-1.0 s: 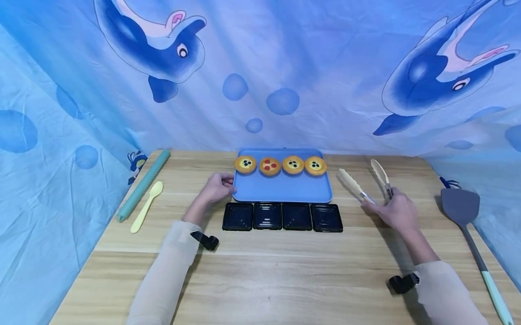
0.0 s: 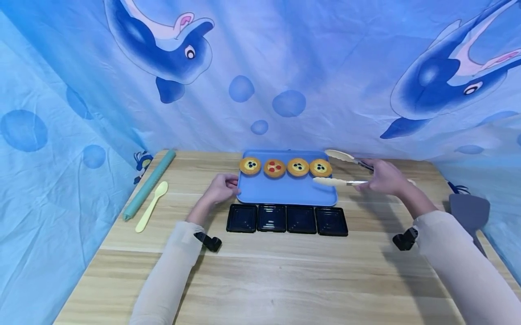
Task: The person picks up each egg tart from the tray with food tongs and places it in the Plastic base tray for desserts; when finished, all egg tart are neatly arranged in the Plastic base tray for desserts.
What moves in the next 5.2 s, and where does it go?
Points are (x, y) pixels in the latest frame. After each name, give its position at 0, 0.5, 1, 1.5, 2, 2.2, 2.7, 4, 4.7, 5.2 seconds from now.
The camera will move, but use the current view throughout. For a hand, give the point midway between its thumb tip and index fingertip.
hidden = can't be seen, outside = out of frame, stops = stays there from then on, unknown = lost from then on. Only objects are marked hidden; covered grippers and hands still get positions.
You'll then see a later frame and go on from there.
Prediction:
cream-tipped food tongs: (361, 173) (357, 174) (363, 165) (371, 176) (379, 201) (383, 209) (381, 221) (372, 194) (344, 169) (334, 170)
egg tart with blueberries: (321, 168) (321, 168) (326, 160) (330, 171) (333, 195) (335, 203) (335, 215) stops
right hand: (356, 173) (351, 174) (359, 166) (368, 177) (377, 203) (380, 211) (377, 222) (368, 195) (341, 169) (331, 170)

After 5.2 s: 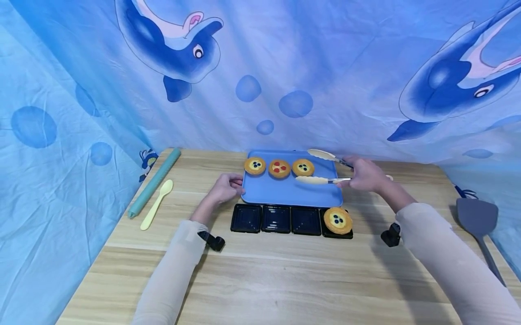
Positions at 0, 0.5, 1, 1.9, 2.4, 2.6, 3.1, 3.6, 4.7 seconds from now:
cream-tipped food tongs: (340, 172) (337, 172) (339, 171) (347, 170) (354, 184) (354, 192) (353, 209) (349, 215) (348, 214)
egg tart with blueberries: (303, 168) (303, 167) (304, 167) (307, 164) (308, 181) (309, 189) (307, 208) (307, 216) (307, 218)
right hand: (337, 171) (332, 173) (333, 171) (343, 170) (350, 185) (350, 194) (348, 212) (346, 217) (345, 216)

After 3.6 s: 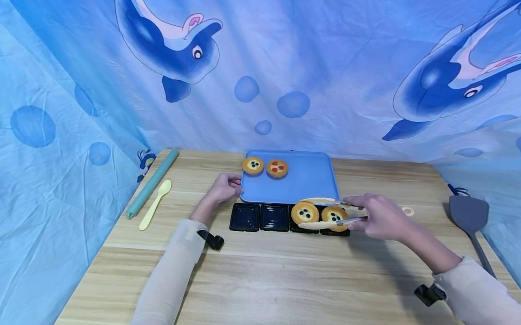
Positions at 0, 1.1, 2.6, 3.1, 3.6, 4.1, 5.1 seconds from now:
cream-tipped food tongs: (346, 212) (345, 212) (316, 172) (305, 172) (305, 171) (306, 170) (316, 173)
right hand: (343, 215) (342, 213) (313, 172) (301, 172) (301, 172) (302, 170) (312, 174)

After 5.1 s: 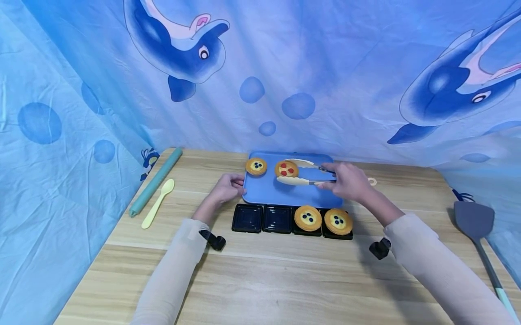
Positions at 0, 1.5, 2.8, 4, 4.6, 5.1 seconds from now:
cream-tipped food tongs: (320, 175) (318, 206) (315, 213) (313, 190) (299, 168) (289, 170)
egg tart with red berries: (287, 171) (280, 205) (280, 215) stops
right hand: (316, 177) (314, 209) (312, 216) (309, 192) (294, 167) (284, 169)

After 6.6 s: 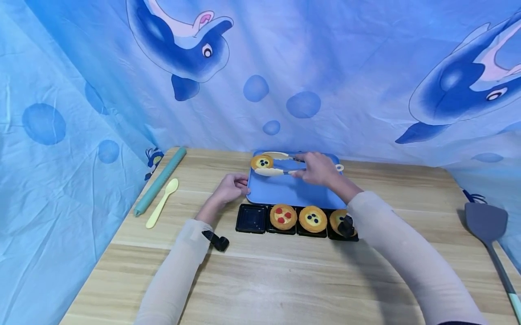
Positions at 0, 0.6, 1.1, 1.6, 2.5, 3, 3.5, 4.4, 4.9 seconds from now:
cream-tipped food tongs: (294, 165) (295, 169) (293, 183) (294, 196) (290, 209) (290, 209) (289, 209) (327, 199) (386, 202)
egg tart with blueberries: (262, 162) (261, 168) (255, 183) (253, 197) (251, 214) stops
right hand: (288, 166) (290, 170) (288, 184) (288, 197) (284, 211) (284, 212) (283, 212) (325, 202) (387, 205)

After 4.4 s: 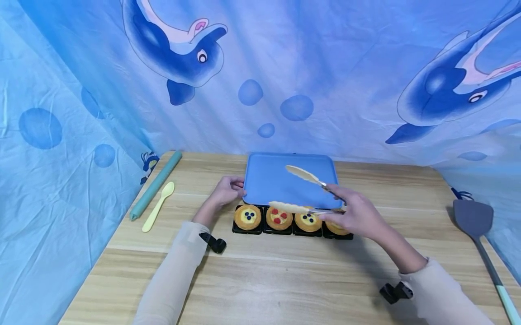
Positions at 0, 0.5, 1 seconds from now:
cream-tipped food tongs: (321, 199) (377, 201) (389, 206)
right hand: (319, 202) (378, 204) (389, 210)

